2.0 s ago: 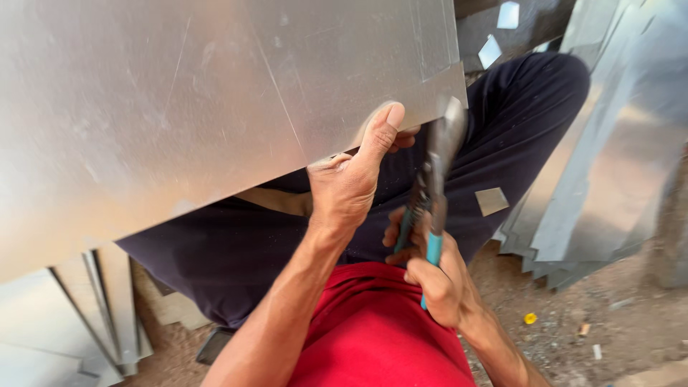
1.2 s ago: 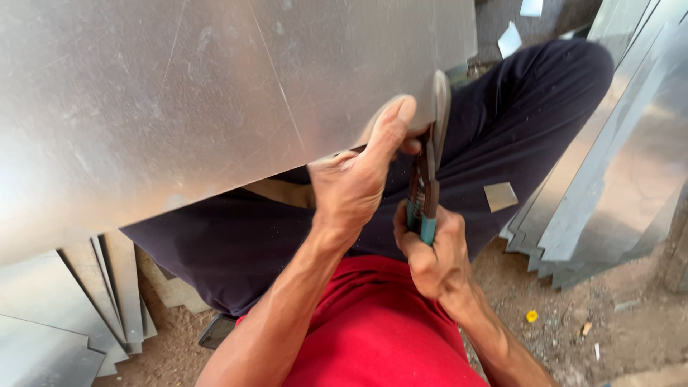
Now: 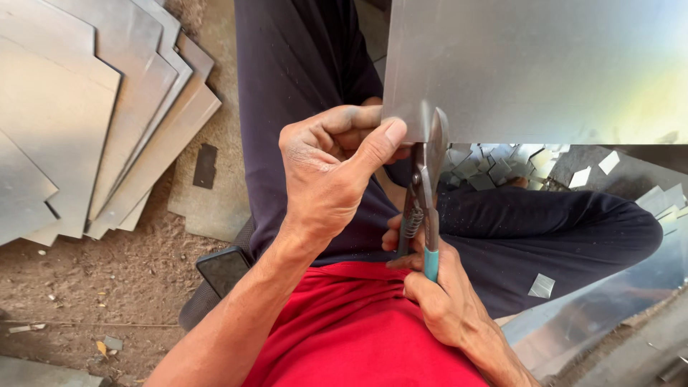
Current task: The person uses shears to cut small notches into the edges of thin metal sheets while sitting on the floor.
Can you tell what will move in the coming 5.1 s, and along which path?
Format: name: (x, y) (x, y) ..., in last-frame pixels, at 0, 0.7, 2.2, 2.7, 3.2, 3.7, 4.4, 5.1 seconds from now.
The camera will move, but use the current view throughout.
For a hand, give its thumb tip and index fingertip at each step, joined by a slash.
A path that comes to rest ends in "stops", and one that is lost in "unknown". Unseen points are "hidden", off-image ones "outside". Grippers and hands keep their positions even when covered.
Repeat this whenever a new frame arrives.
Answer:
metal shears with teal handles: (426, 193) (434, 198) (512, 285) (487, 250) (471, 219) (459, 231) (523, 252) (489, 248)
thin silver metal sheet: (543, 59) (547, 73) (438, 29) (617, 117) (599, 117) (591, 131) (440, 73) (441, 2)
left hand: (395, 128)/(398, 112) (435, 1)/(402, 70) (430, 82)/(409, 58) (475, 157)/(475, 149) (466, 156)/(468, 152) (509, 71)/(475, 117) (564, 203)/(563, 190) (551, 162)/(530, 152)
right hand: (416, 285)/(394, 227) (424, 263)/(419, 262) (491, 323)/(482, 320) (473, 330)/(448, 275) (460, 297)/(439, 246) (447, 288)/(442, 285) (489, 303)/(484, 251) (494, 296)/(497, 286)

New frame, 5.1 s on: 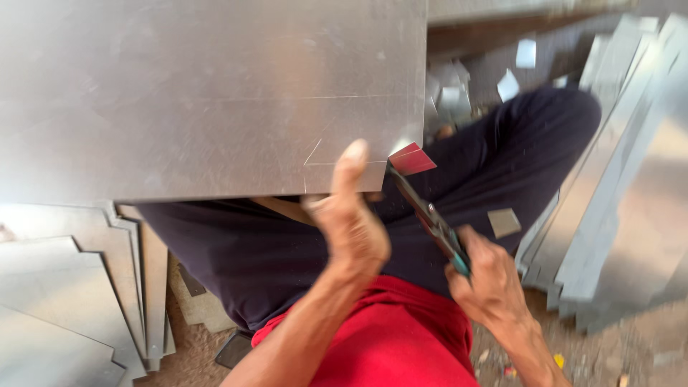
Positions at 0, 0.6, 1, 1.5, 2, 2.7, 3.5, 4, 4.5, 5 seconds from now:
metal shears with teal handles: (432, 220) (379, 164) (225, 303) (247, 277) (386, 204) (298, 220) (372, 219) (433, 216) (444, 209) (443, 222)
thin silver metal sheet: (210, 86) (114, 82) outside (49, 307) stops
thin silver metal sheet: hidden hidden hidden hidden hidden outside outside (241, 83) (274, 84) (178, 118)
left hand: (357, 149)/(348, 146) (101, 224)/(109, 196) outside outside (142, 171)/(102, 147) (174, 209)/(186, 199) (172, 158)/(217, 177) (405, 153)/(407, 147) (415, 158)/(414, 147) (300, 185)/(312, 170)
right hand: (458, 264)/(460, 251) (399, 225)/(385, 216) (266, 341)/(242, 332) (290, 319)/(286, 315) (400, 262)/(391, 262) (324, 301)/(299, 257) (410, 282)/(380, 255) (419, 292)/(401, 244) (432, 261)/(428, 263) (448, 277)/(444, 277)

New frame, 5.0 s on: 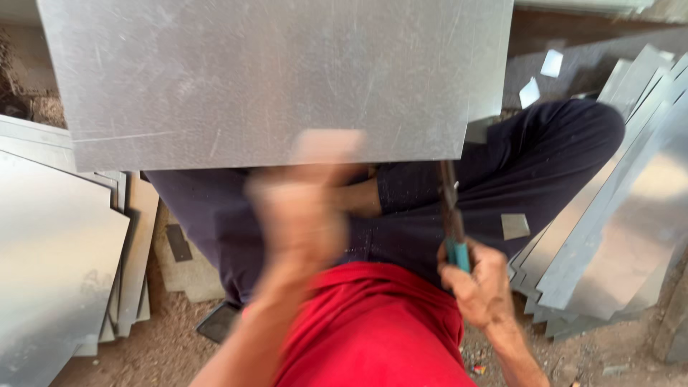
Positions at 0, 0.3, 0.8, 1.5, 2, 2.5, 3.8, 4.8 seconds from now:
metal shears with teal handles: (451, 215) (412, 215) (357, 191) (385, 204) (463, 210) (469, 201) (464, 219) (399, 206)
thin silver metal sheet: (274, 70) (261, 90) (220, 93) (160, 122) (365, 59) (382, 71) outside outside
left hand: (332, 160)/(343, 147) (255, 153)/(262, 148) (283, 152)/(287, 142) (248, 60)/(274, 96) (466, 142)/(467, 135) (472, 150)/(473, 141) (445, 174)/(434, 146) (306, 129)/(316, 114)
right hand: (450, 266)/(445, 266) (419, 270)/(406, 261) (369, 273)/(346, 225) (403, 265)/(387, 248) (442, 275)/(425, 233) (446, 258)/(437, 250) (447, 270)/(442, 254) (417, 285)/(385, 244)

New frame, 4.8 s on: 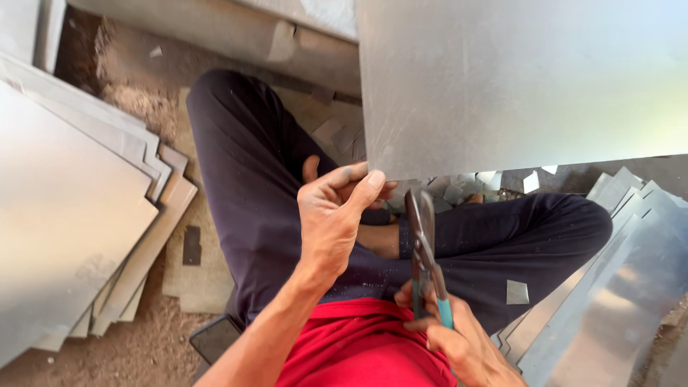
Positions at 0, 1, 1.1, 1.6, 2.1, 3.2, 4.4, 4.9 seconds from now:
metal shears with teal handles: (425, 258) (411, 228) (418, 231) (468, 273) (471, 267) (428, 262) (476, 270) (479, 248)
thin silver metal sheet: (527, 75) (430, 92) (439, 92) (419, 117) (428, 128) (487, 123) (371, 104) (410, 123)
left hand: (379, 176)/(386, 167) (374, 104)/(366, 139) (380, 87)/(373, 132) (484, 208)/(480, 202) (487, 213)/(485, 206) (381, 179)/(386, 172) (447, 179)/(447, 179) (481, 195)/(478, 189)
right hand: (434, 333)/(404, 291) (412, 286)/(411, 286) (423, 290)/(418, 286) (444, 331)/(429, 288) (450, 319)/(440, 305) (429, 331)/(408, 291) (461, 328)/(441, 289) (462, 307)/(447, 276)

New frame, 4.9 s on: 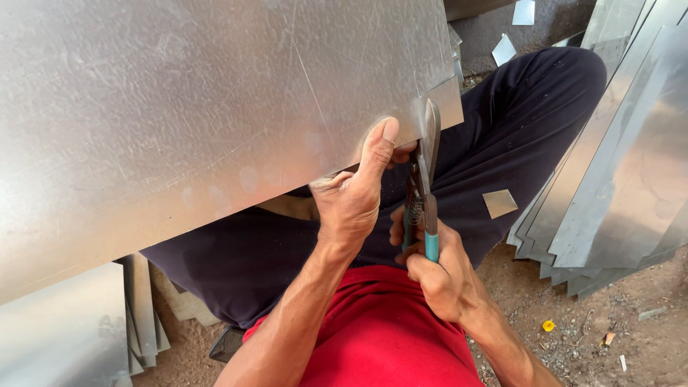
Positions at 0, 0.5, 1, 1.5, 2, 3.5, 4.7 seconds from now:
metal shears with teal handles: (424, 185) (408, 192) (377, 166) (195, 338) (249, 285) (305, 225) (454, 227)
thin silver metal sheet: (215, 102) (126, 97) outside outside (13, 343) stops
metal sheet with whitish stains: hidden hidden hidden hidden hidden outside (341, 124)
left hand: (391, 133)/(390, 122) (327, 126)/(317, 117) (71, 197)/(103, 172) outside outside (157, 240)/(166, 218) (446, 177)/(443, 161)
right hand: (417, 262)/(397, 228) (434, 238)/(430, 226) (399, 248)/(378, 228) (248, 376)/(236, 372) (296, 330)/(282, 323) (332, 290)/(323, 281) (435, 306)/(418, 255)

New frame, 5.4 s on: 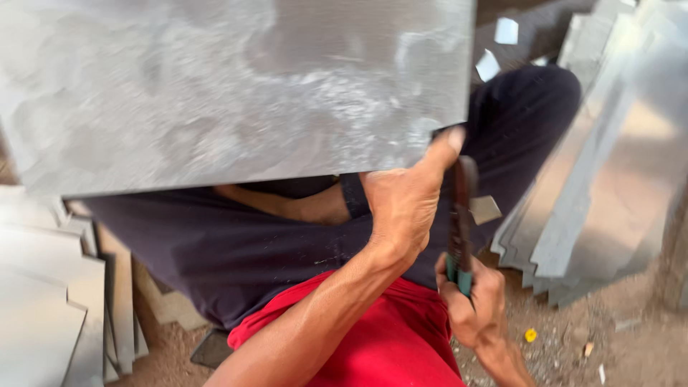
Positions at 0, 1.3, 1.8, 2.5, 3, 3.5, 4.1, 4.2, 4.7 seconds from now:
metal shears with teal handles: (460, 231) (377, 198) (400, 210) (429, 193) (432, 193) (432, 204) (318, 216) (301, 204) (298, 189)
metal sheet with whitish stains: (237, 86) (224, 103) (143, 145) (242, 106) (233, 108) (59, 181) outside outside outside
left hand: (459, 126)/(433, 116) (286, 166)/(294, 154) (254, 97)/(290, 136) (400, 140)/(401, 126) (390, 141)/(385, 126) (247, 184)/(247, 165) (166, 177)/(175, 157) (168, 180)/(178, 162) (167, 180)/(176, 165)
right hand: (452, 278)/(444, 270) (389, 269)/(374, 247) (424, 275)/(412, 265) (415, 268)/(400, 220) (418, 250)/(417, 244) (435, 255)/(432, 253) (341, 293)/(321, 256) (323, 289)/(304, 247) (319, 259)/(313, 251)

